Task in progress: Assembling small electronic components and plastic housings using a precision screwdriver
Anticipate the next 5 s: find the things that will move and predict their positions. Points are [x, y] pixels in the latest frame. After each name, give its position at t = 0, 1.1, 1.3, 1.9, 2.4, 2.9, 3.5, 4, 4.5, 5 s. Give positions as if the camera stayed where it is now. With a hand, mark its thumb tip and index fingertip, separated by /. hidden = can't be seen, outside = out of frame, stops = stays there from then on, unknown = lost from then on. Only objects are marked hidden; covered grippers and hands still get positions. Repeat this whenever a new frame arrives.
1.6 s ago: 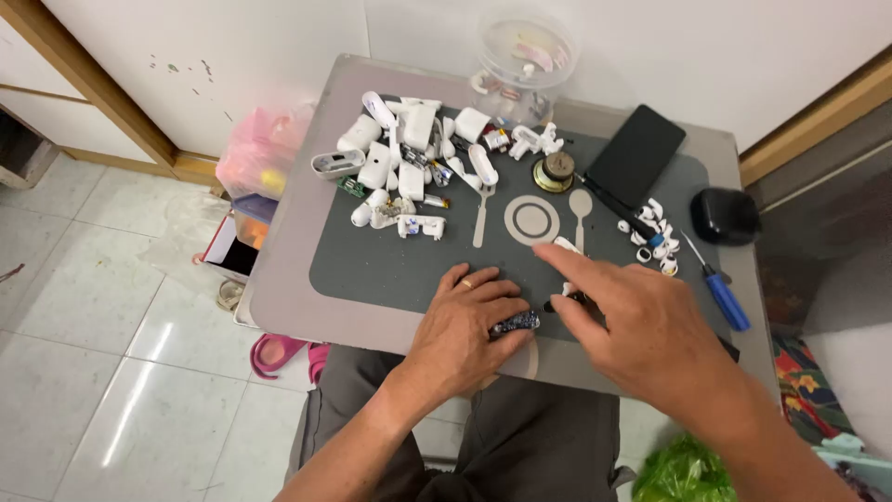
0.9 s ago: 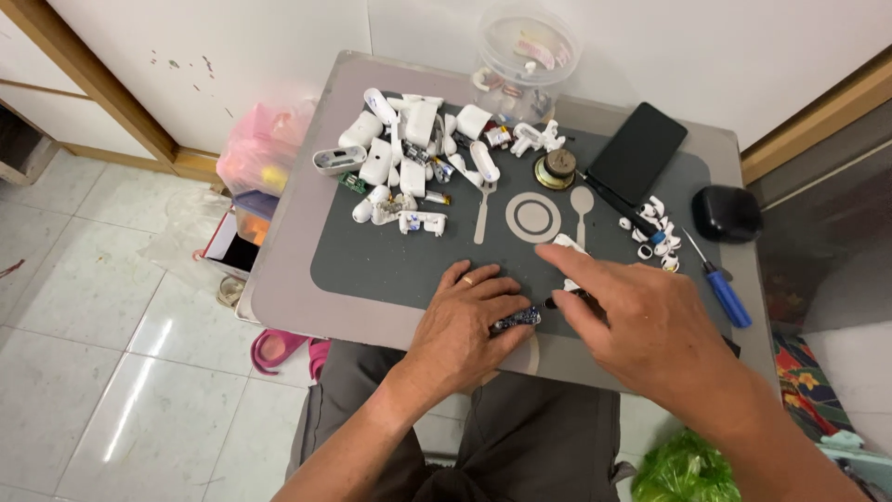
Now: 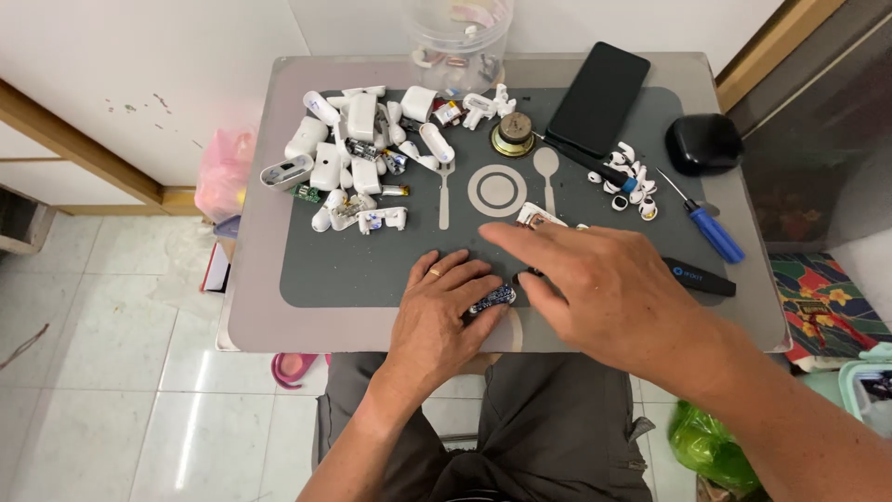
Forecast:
black precision screwdriver: [532, 275] [556, 273] [629, 262] [634, 317] [654, 296] [595, 321] [561, 312] [568, 296] [577, 341] [562, 338]
blue circuit board: [492, 297] [500, 297] [495, 302] [495, 302] [495, 302] [488, 290] [486, 288] [468, 264] [410, 194] [410, 194]
left hand: [503, 307]/[499, 283] [496, 290]/[502, 292] [490, 276]/[492, 272] [516, 110]/[502, 136] [509, 290]/[497, 247] [493, 299]/[487, 269] [489, 304]/[485, 263] [474, 270]/[482, 267] [492, 333]/[485, 275] [488, 312]/[486, 290]
right hand: [530, 272]/[488, 226] [553, 284]/[530, 225] [618, 263]/[617, 218] [645, 310]/[643, 281] [662, 301]/[672, 268] [600, 322]/[601, 314] [560, 315]/[557, 309] [575, 304]/[576, 292] [588, 341]/[583, 335] [569, 341]/[568, 333]

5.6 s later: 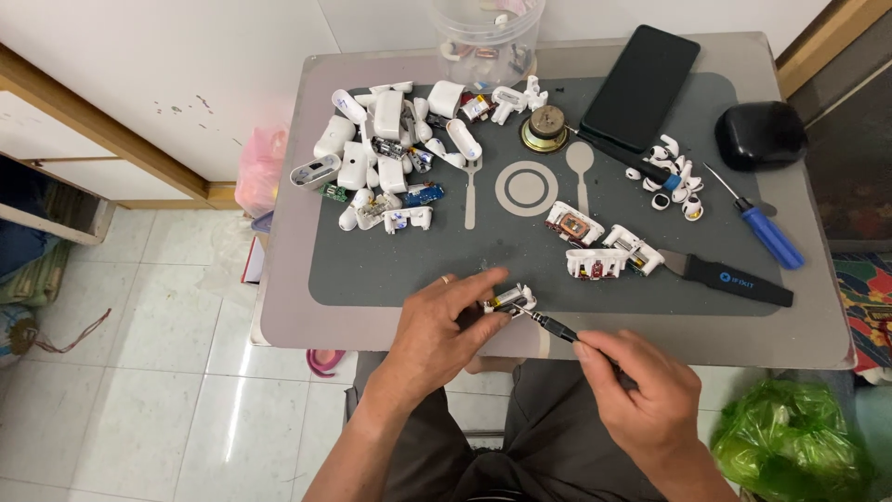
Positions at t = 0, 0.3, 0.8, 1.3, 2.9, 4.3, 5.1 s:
black precision screwdriver: [571, 337] [556, 334] [549, 330] [576, 325] [598, 264] hidden outside
white plastic earbud case housing: [511, 300] [509, 295] [507, 287] [510, 280] [540, 277] [517, 267] [446, 179]
small silver battery with yellow tape: [506, 298] [503, 294] [498, 285] [497, 282] hidden [455, 157] [455, 157]
left hand: [504, 317]/[504, 274] [502, 313]/[503, 269] [495, 305]/[491, 256] [498, 297]/[504, 283] [434, 204]/[435, 188] [508, 295]/[512, 282] [506, 288]/[504, 273]
right hand: [584, 343]/[583, 338] [572, 347]/[571, 345] [564, 348]/[566, 339] [586, 337]/[586, 328] [554, 273]/[533, 269] outside outside/[891, 314]

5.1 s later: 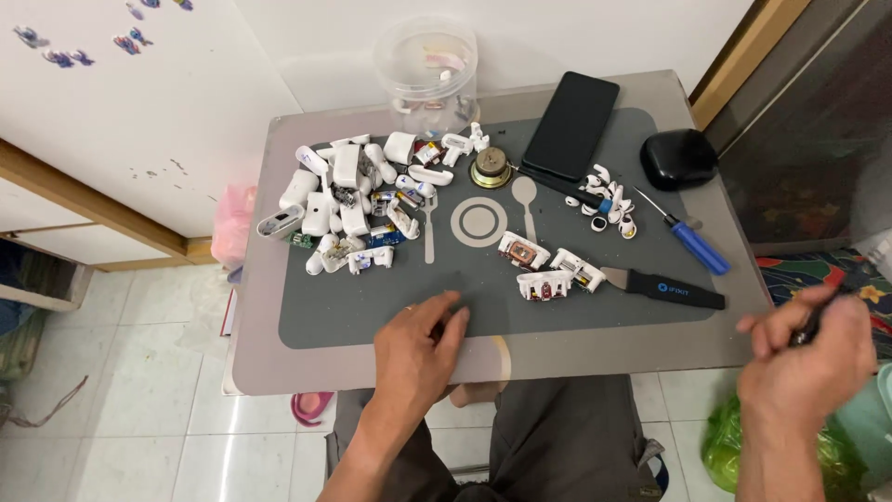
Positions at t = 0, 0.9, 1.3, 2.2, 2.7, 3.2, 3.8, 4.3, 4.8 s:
black precision screwdriver: [817, 317] [755, 332] [656, 324] [557, 305] [529, 282] [513, 284] stops
white housing with red circuit board: [544, 286] [488, 294] [484, 314] [486, 319] stops
left hand: [460, 314]/[458, 301] [471, 302]/[476, 290] [480, 330]/[479, 287] [484, 333]/[481, 313] stops
right hand: [841, 308]/[802, 306] [761, 326]/[768, 329] [651, 332]/[651, 282] [557, 294]/[567, 265] [498, 273]/[501, 251] [487, 282]/[480, 256] [508, 274]/[473, 237] [485, 276]/[477, 237] [507, 285]/[473, 237]

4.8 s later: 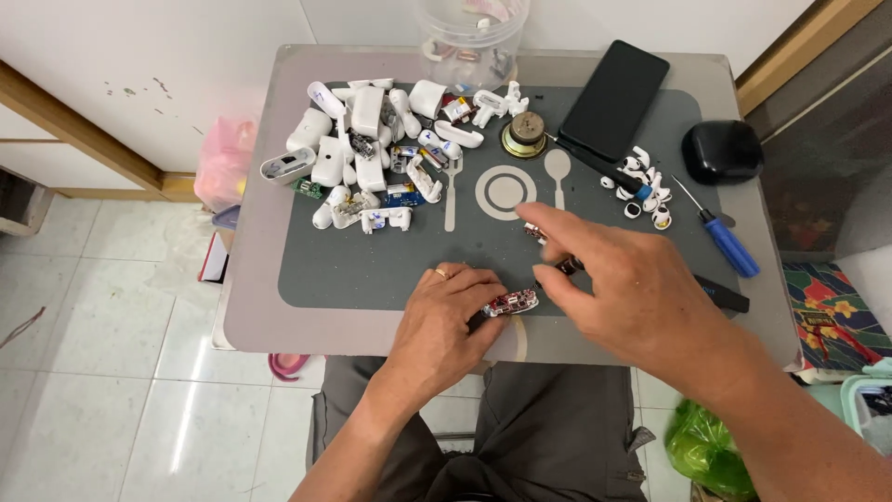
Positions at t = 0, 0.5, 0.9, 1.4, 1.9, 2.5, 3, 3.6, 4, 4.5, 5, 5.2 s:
right hand: [550, 267]/[524, 210] [532, 262]/[519, 206] [544, 256]/[520, 210] [536, 261]/[521, 209] [548, 270]/[510, 214] [542, 257]/[530, 211] [559, 280]/[514, 209] [548, 282]/[516, 229] [539, 269]/[530, 221] [542, 285]/[508, 238] [548, 288]/[497, 245] [543, 271]/[510, 228]

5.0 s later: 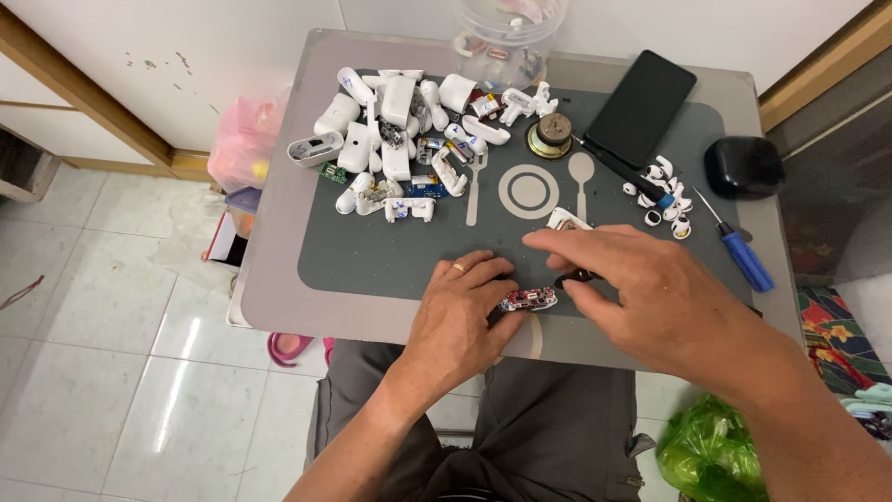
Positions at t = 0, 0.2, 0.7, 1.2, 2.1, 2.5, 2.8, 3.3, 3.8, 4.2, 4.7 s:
black precision screwdriver: [578, 276] [584, 267] [588, 263] [588, 264] [588, 267] [591, 264] [591, 265] [591, 266] [584, 275] [594, 267] [595, 268]
right hand: [574, 286]/[526, 240] [571, 269]/[541, 225] [563, 264]/[558, 218] [560, 274]/[547, 214] [575, 271]/[542, 213] [566, 264]/[561, 215] [563, 261]/[563, 218] [565, 276]/[549, 224] [580, 286]/[538, 229] [571, 262]/[568, 226] [568, 269]/[567, 211]

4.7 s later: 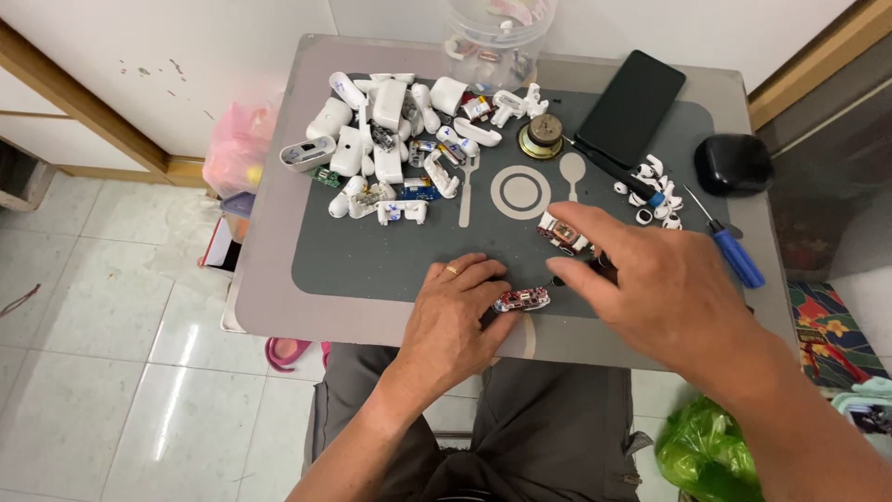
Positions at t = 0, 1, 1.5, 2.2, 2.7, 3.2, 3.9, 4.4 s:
black precision screwdriver: [585, 268] [593, 276] [601, 286] [607, 278] [611, 277] [588, 261] [578, 266] [580, 262]
right hand: [559, 269]/[557, 211] [593, 280]/[561, 222] [576, 303]/[560, 249] [570, 277]/[574, 220] [584, 271]/[570, 214] [577, 266]/[565, 205] [552, 268]/[540, 205] [550, 276]/[546, 202]

